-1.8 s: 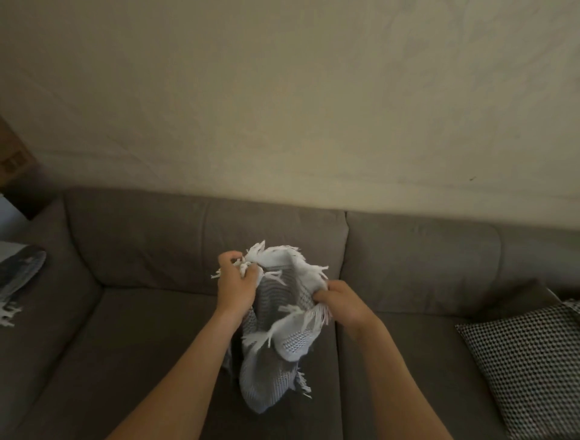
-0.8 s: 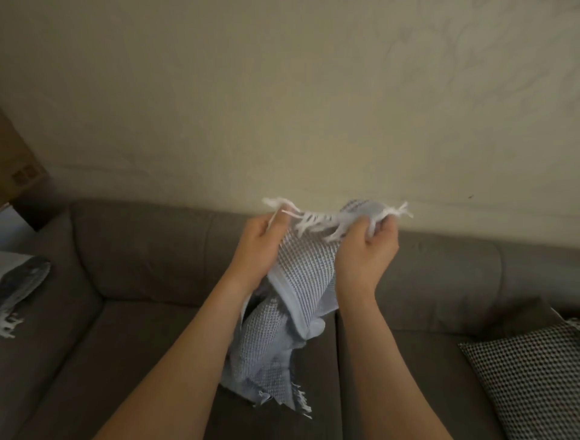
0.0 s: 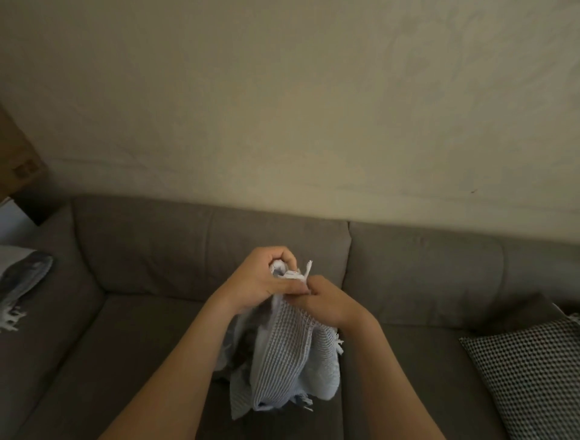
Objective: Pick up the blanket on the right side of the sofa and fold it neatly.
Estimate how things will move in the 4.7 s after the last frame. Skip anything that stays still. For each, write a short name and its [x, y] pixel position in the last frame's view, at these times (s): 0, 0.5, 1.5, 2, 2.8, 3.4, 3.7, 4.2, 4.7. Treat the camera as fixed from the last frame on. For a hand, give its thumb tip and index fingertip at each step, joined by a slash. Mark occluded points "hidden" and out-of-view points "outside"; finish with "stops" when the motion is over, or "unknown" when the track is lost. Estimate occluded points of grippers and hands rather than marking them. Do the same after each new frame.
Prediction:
gray and white fringed blanket: [283, 343] [287, 337] [283, 338] [284, 335] [266, 327] [269, 320] [268, 329] [269, 307] [271, 303]
left hand: [307, 290]/[293, 276] [291, 273]/[293, 278] [278, 267]/[283, 268] [283, 279]/[295, 269] [241, 244]/[246, 235] [247, 232]/[258, 229] [248, 227]/[253, 217] [245, 188]/[254, 180] [239, 186]/[242, 166]
right hand: [289, 297]/[299, 307] [307, 282]/[317, 292] [283, 307]/[274, 306] [290, 268]/[300, 280] [286, 327]/[306, 320] [330, 307]/[332, 311] [263, 294]/[263, 298] [283, 227]/[283, 236] [292, 231]/[299, 249]

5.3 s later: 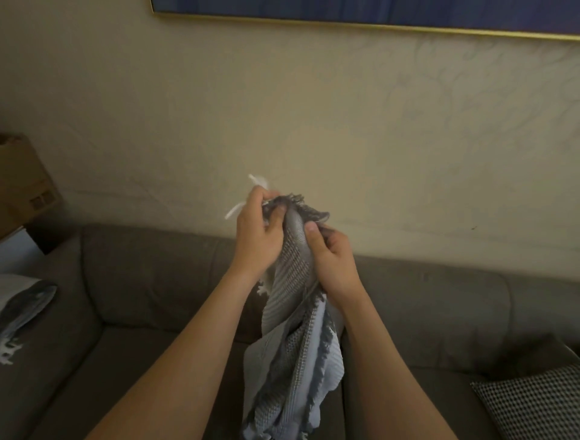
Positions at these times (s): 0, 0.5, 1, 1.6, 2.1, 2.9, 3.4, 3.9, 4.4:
gray and white fringed blanket: [292, 327] [276, 308] [264, 307] [262, 327] [265, 339] [270, 343] [283, 347] [281, 368] [272, 364]
left hand: [281, 205]/[277, 203] [246, 174]/[246, 170] [256, 161]/[257, 154] [234, 189]/[233, 189] [241, 210]/[243, 214] [230, 232]/[237, 226] [269, 283]/[254, 270] [281, 301]/[290, 294] [285, 290]/[266, 296]
right hand: [308, 226]/[306, 248] [329, 268]/[324, 270] [280, 295]/[279, 286] [277, 303]/[285, 317] [291, 323]/[302, 333] [308, 314]/[320, 320] [330, 285]/[338, 297] [292, 294]/[306, 309] [284, 296]/[295, 284]

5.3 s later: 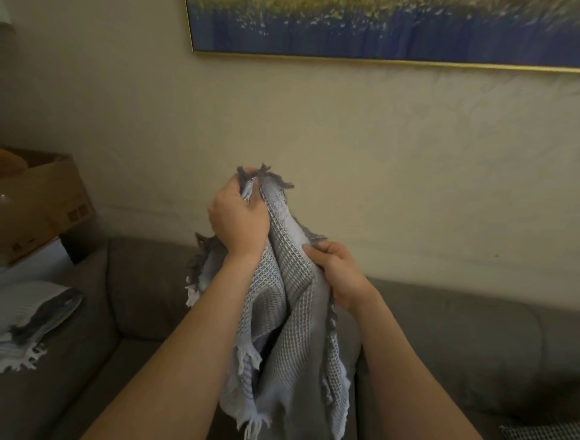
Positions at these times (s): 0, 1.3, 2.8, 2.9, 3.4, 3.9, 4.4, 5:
gray and white fringed blanket: [285, 318] [283, 344] [272, 358] [274, 352] [297, 352] [293, 358] [296, 358] [299, 379]
left hand: [253, 177]/[254, 178] [246, 213]/[243, 219] [258, 219]/[262, 218] [251, 220]/[253, 222] [228, 242]/[228, 236] [231, 246]/[240, 236] [230, 258]/[235, 244] [286, 335]/[281, 326]
right hand: [300, 246]/[300, 261] [315, 324]/[335, 340] [296, 329]/[310, 346] [317, 325]/[320, 340] [360, 292]/[367, 267] [330, 311]/[336, 328] [342, 309]/[341, 315] [345, 280]/[340, 278]

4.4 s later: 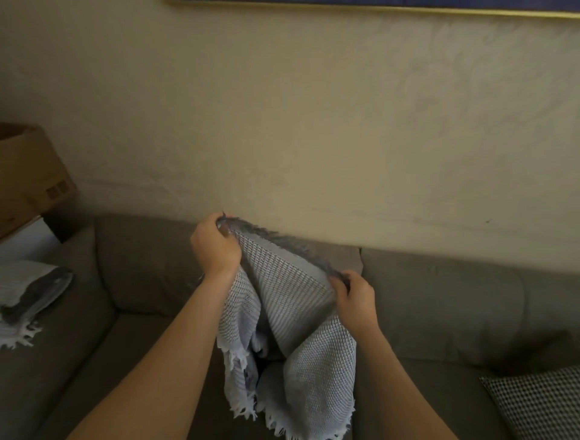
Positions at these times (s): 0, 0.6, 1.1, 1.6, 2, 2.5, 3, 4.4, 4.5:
gray and white fringed blanket: [288, 327] [291, 346] [292, 350] [288, 347] [271, 337] [273, 315] [273, 313] [263, 317] [263, 318]
left hand: [217, 230]/[222, 216] [278, 305]/[273, 296] [296, 290]/[290, 293] [304, 271]/[298, 270] [287, 238]/[272, 236] [257, 196]/[250, 215] [253, 195]/[242, 217] [259, 193]/[253, 214] [258, 193]/[254, 214]
right hand: [334, 278]/[333, 283] [336, 249]/[331, 247] [320, 256]/[329, 281] [312, 256]/[303, 267] [286, 291]/[303, 298] [299, 277]/[319, 290] [329, 286]/[325, 275] [300, 294]/[313, 281] [308, 294]/[317, 285]

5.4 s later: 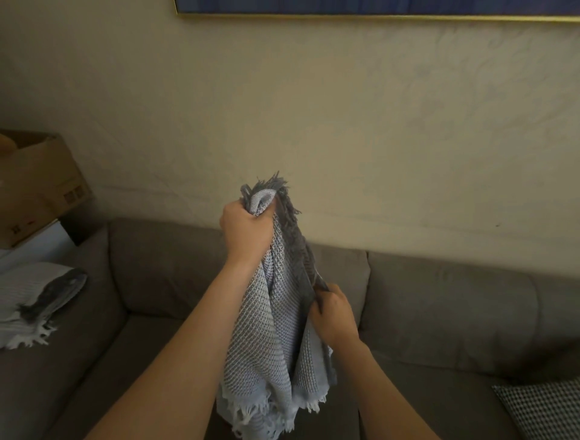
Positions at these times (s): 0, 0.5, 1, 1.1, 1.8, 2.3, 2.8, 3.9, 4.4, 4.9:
gray and white fringed blanket: [274, 318] [275, 319] [281, 321] [286, 321] [299, 345] [299, 355] [293, 347] [277, 338] stops
left hand: [273, 198]/[271, 215] [258, 197]/[258, 211] [241, 198]/[237, 212] [245, 198]/[244, 215] [288, 241]/[281, 257] [319, 289]/[306, 273] [278, 245]/[278, 250] [272, 244]/[273, 237] [275, 238]/[274, 236] [279, 236]/[278, 241]
right hand: [315, 303]/[316, 312] [319, 309]/[335, 323] [345, 311]/[353, 300] [347, 306]/[349, 309] [345, 267]/[335, 254] [315, 273]/[316, 279] [308, 294]/[334, 306] [320, 324]/[309, 305] [297, 307]/[305, 298] [283, 317]/[295, 316]

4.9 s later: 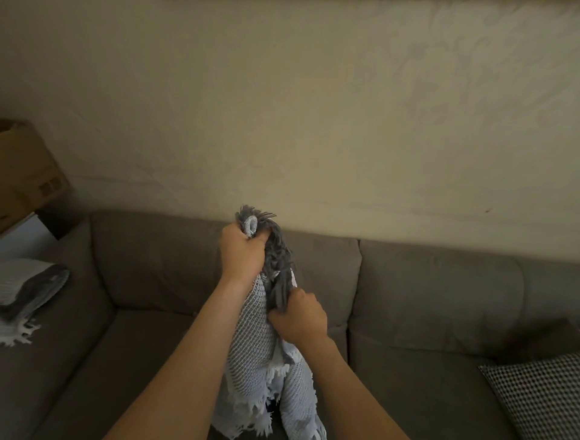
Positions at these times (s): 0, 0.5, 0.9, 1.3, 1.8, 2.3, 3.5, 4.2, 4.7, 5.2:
gray and white fringed blanket: [263, 336] [264, 331] [261, 332] [260, 334] [259, 338] [260, 336] [271, 331] [274, 330] [275, 331] [279, 336]
left hand: [267, 229]/[266, 234] [257, 233]/[257, 237] [248, 230]/[249, 238] [249, 232]/[248, 241] [254, 237]/[255, 243] [252, 233]/[249, 243] [247, 232]/[241, 248] [239, 239]/[234, 251] [231, 245]/[229, 249] [227, 247]/[218, 245]
right hand: [272, 312]/[285, 310] [306, 298]/[307, 280] [318, 291]/[313, 287] [294, 293]/[299, 273] [279, 280]/[282, 264] [289, 295]/[306, 312] [322, 307]/[338, 308] [341, 293]/[333, 292] [345, 311]/[351, 309] [336, 318]/[347, 314]

